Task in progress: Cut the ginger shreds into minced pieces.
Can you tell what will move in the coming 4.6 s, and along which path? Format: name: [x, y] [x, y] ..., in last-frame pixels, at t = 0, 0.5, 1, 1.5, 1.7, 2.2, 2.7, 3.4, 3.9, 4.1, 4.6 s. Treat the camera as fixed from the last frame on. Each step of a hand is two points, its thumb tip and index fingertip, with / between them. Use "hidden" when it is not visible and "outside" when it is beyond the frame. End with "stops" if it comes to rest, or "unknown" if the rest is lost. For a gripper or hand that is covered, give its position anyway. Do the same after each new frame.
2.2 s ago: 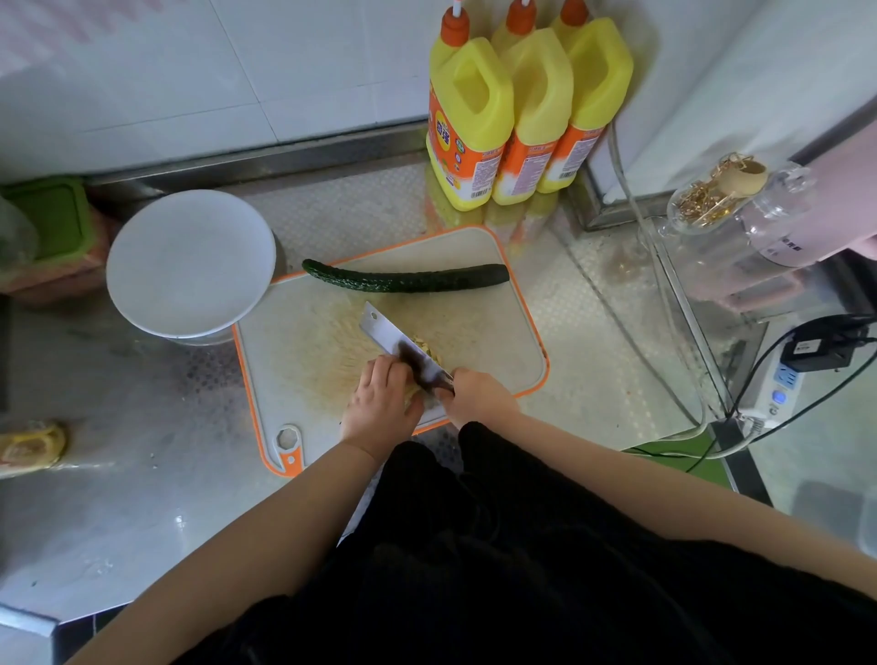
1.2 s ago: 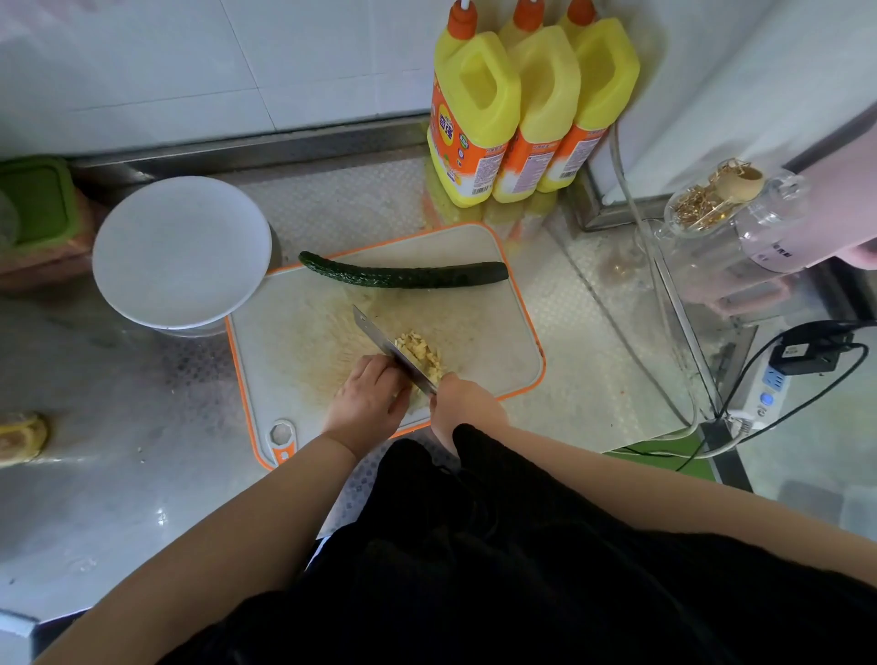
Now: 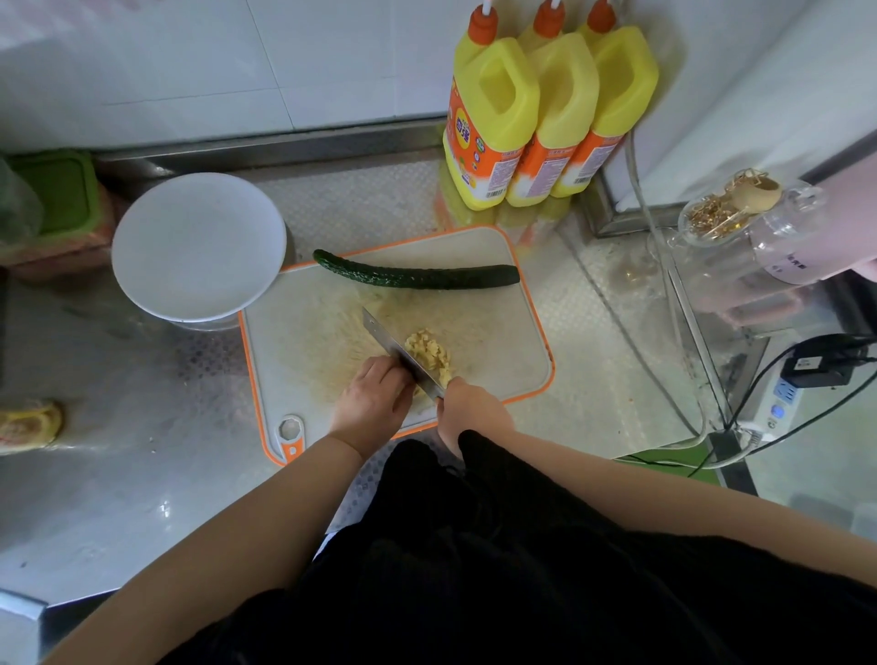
steel cleaver with black handle: [403, 354] [407, 346] [405, 354] [393, 354] [398, 347] [404, 354] [387, 356] [393, 358] [389, 349] [407, 340] [426, 325]
pile of chopped yellow ginger: [428, 358] [432, 350] [427, 356] [426, 355] [429, 353] [428, 356] [427, 358] [427, 356] [429, 353] [403, 372] [420, 378]
left hand: [408, 380]/[406, 380] [407, 380]/[404, 383] [402, 385]/[398, 387] [403, 384]/[401, 383] [403, 383]/[402, 383] [401, 394]/[395, 394] [403, 389]/[399, 391] [391, 388]/[389, 390] [385, 387]/[387, 391] [374, 387]/[389, 373] [394, 385]/[408, 365]
right hand: [446, 404]/[452, 395] [440, 386]/[452, 392] [439, 387]/[455, 388] [436, 398]/[441, 393] [431, 385]/[446, 391] [439, 393]/[453, 394] [429, 396]/[437, 396] [429, 393]/[443, 393] [416, 384]/[432, 390] [437, 378]/[451, 392] [443, 370]/[457, 390]

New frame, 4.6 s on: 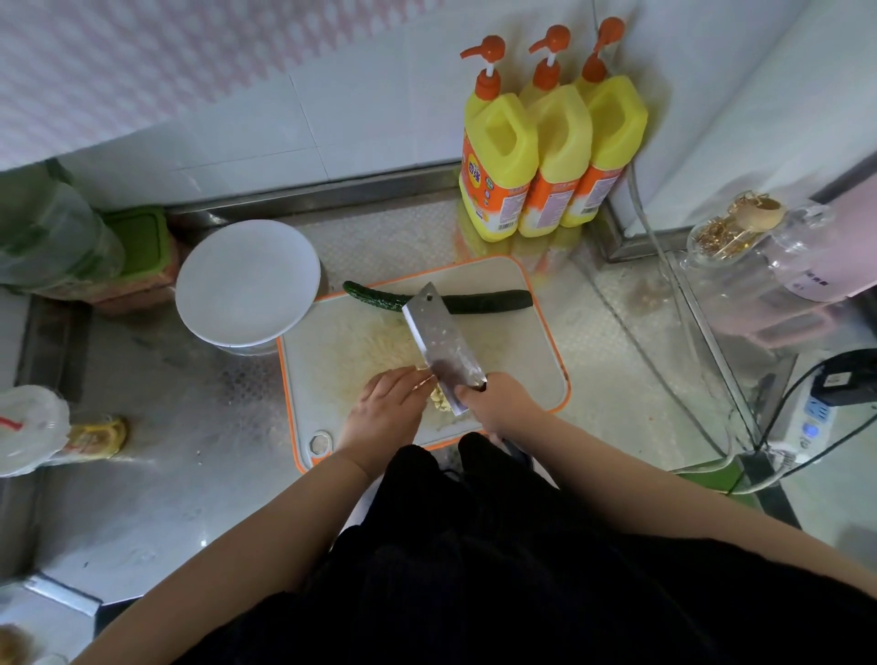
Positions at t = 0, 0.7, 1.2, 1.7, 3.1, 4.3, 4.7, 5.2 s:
steel cleaver with black handle: [443, 344] [408, 411] [471, 351] [432, 380] [478, 361] [538, 377] [547, 346] [508, 342]
pile of chopped yellow ginger: [438, 395] [482, 348] [482, 348] [482, 348] [482, 348] [483, 334] [501, 345] [501, 345]
left hand: [414, 401]/[427, 383] [373, 360]/[366, 367] [381, 365]/[371, 372] [374, 367]/[367, 374] [403, 330]/[390, 306] [487, 354]/[480, 322] [454, 324]/[455, 322] [445, 317]/[478, 332]
right hand: [459, 386]/[473, 405] [452, 422]/[476, 425] [504, 383]/[519, 398] [475, 403]/[492, 417] [523, 391]/[539, 377] [586, 431]/[605, 424] [582, 398]/[583, 389] [539, 402]/[527, 370]

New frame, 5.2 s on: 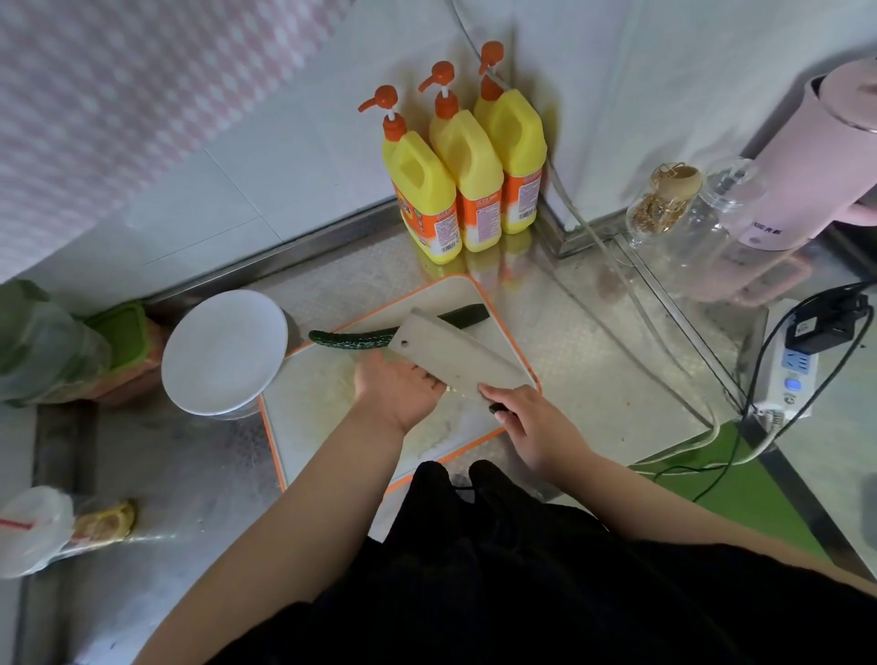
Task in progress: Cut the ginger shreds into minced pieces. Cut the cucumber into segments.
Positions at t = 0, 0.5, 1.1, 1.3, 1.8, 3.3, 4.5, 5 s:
steel cleaver with black handle: [459, 358] [453, 358] [426, 375] [420, 383] [431, 356] [487, 390] [485, 334] [406, 354]
pile of chopped yellow ginger: [444, 364] [444, 364] [444, 364] [444, 364] [444, 364] [454, 359] [458, 365] [464, 362]
dark green cucumber with tapered end: [392, 335] [392, 335] [398, 332] [401, 335] [361, 324] [324, 425] stops
left hand: [393, 347]/[434, 354] [359, 386]/[366, 360] [353, 347]/[363, 314] [369, 352]/[370, 329] [337, 355]/[327, 349] [432, 392]/[475, 342] [446, 367]/[453, 375] [329, 426]/[307, 411]
right hand: [500, 411]/[483, 381] [488, 397]/[487, 399] [458, 407]/[475, 418] [453, 413]/[470, 420] [456, 388]/[470, 400] [503, 412]/[519, 393] [524, 376]/[536, 374] [446, 390]/[460, 402]

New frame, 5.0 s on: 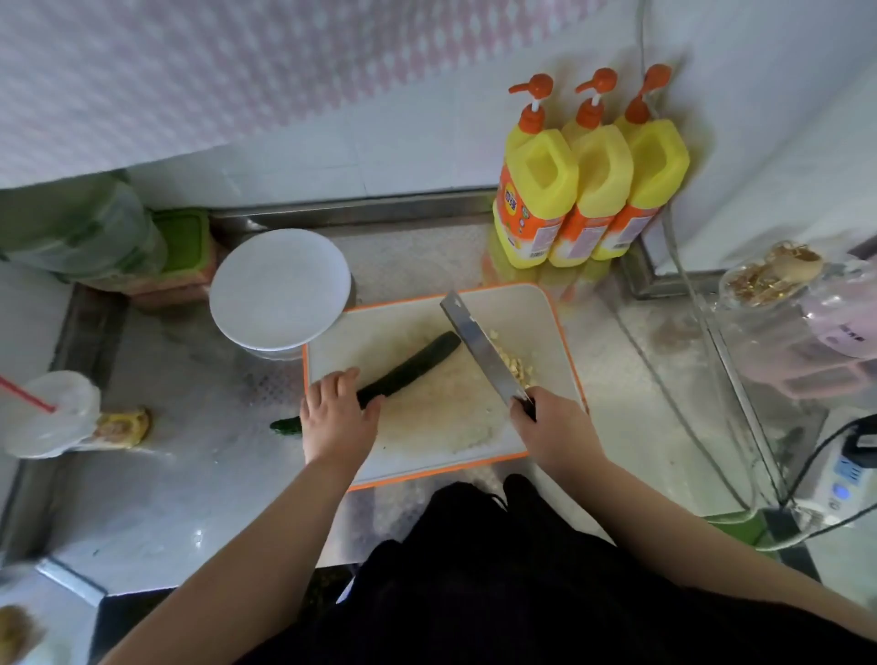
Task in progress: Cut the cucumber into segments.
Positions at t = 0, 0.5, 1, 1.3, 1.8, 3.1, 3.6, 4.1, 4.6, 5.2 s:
steel cleaver with black handle: [484, 351] [419, 363] [421, 356] [378, 367] [361, 396] [488, 341] [499, 346] [490, 354] [489, 352] [476, 356]
dark green cucumber with tapered end: [373, 392] [376, 401] [375, 393] [355, 415] [348, 419] [351, 389] stops
cucumber segment with rounded end: hidden hidden hidden [435, 347] [435, 347] [451, 339] [438, 363] [428, 359] [406, 304] [397, 312]
cylindrical cucumber segment: hidden hidden hidden hidden hidden hidden [367, 389] [380, 352] [375, 286] [380, 309]
left hand: [374, 398]/[354, 375] [360, 424]/[356, 402] [355, 434]/[336, 401] [334, 451]/[324, 430] [341, 448]/[318, 425] [453, 350]/[433, 330] [443, 373]/[420, 355] [433, 371]/[408, 379] [404, 315]/[386, 310] [393, 330]/[374, 290]
right hand: [515, 399]/[527, 415] [452, 399]/[461, 410] [448, 394]/[458, 409] [417, 401]/[432, 413] [403, 424]/[417, 425] [508, 393]/[527, 411] [522, 398]/[540, 417] [516, 399]/[530, 418] [512, 402]/[530, 424] [500, 402]/[521, 423]

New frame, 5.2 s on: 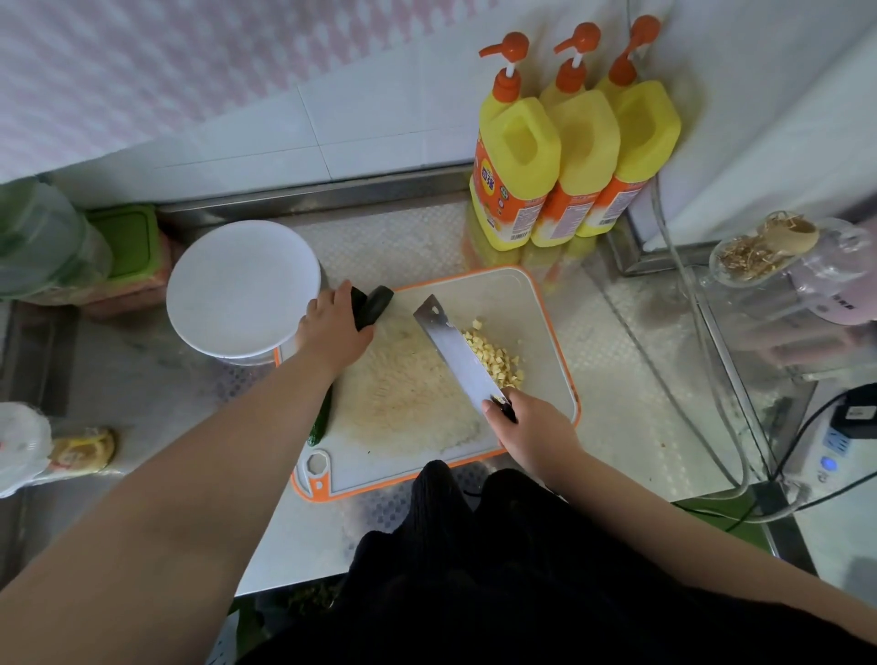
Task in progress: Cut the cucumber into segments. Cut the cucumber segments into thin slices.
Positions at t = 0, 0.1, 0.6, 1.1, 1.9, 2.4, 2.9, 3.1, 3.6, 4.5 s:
steel cleaver with black handle: [459, 354] [457, 355] [444, 369] [437, 387] [437, 387] [437, 387] [434, 381] [432, 382] [423, 377] [421, 376]
dark green cucumber with tapered end: [321, 415] [321, 415] [317, 398] [411, 412] [419, 401] stops
cylindrical cucumber segment: [355, 304] [354, 304] [337, 319] stops
left hand: [370, 327]/[346, 285] [367, 322]/[349, 285] [332, 398]/[310, 395] [413, 400]/[399, 397] [418, 392]/[410, 399] [417, 393]/[413, 398] [418, 395]/[416, 402] [417, 395]/[414, 402] [415, 398]/[405, 404] [412, 399]/[407, 406]
right hand: [487, 401]/[509, 423] [484, 399]/[506, 421] [477, 408]/[476, 393] [471, 420]/[474, 415] [468, 422]/[477, 427] [470, 421]/[479, 430] [467, 417]/[480, 430] [467, 416]/[477, 425] [461, 409]/[469, 419] [454, 412]/[462, 416]

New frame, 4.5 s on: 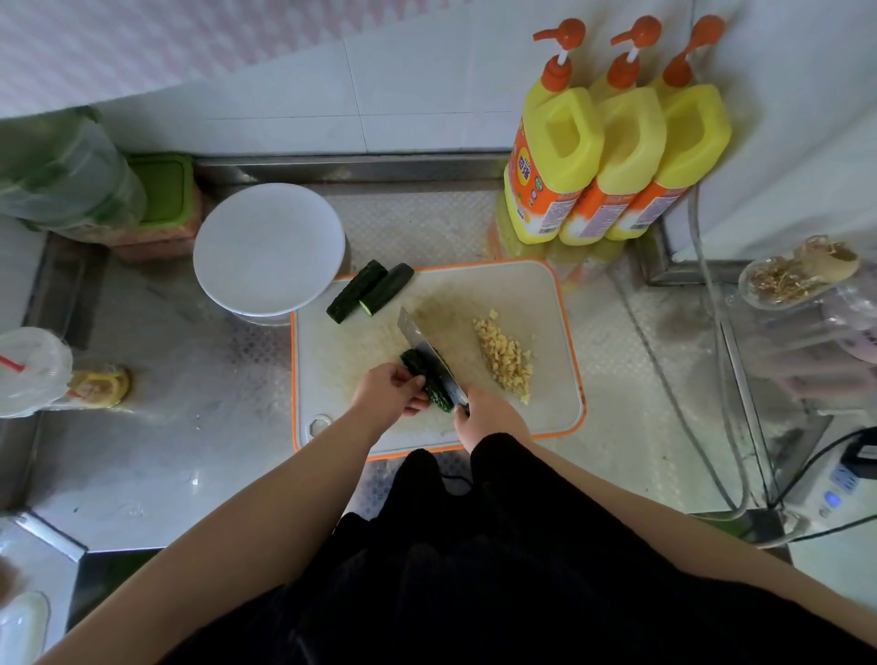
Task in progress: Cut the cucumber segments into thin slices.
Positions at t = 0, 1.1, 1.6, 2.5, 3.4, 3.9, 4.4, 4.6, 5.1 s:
right hand: [460, 397]/[467, 402] [461, 408]/[464, 424] [463, 423]/[468, 415] [458, 410]/[464, 408] [458, 403]/[469, 406] [458, 400]/[470, 405] [455, 401]/[464, 410] [451, 405]/[459, 407] [452, 419]/[445, 390]

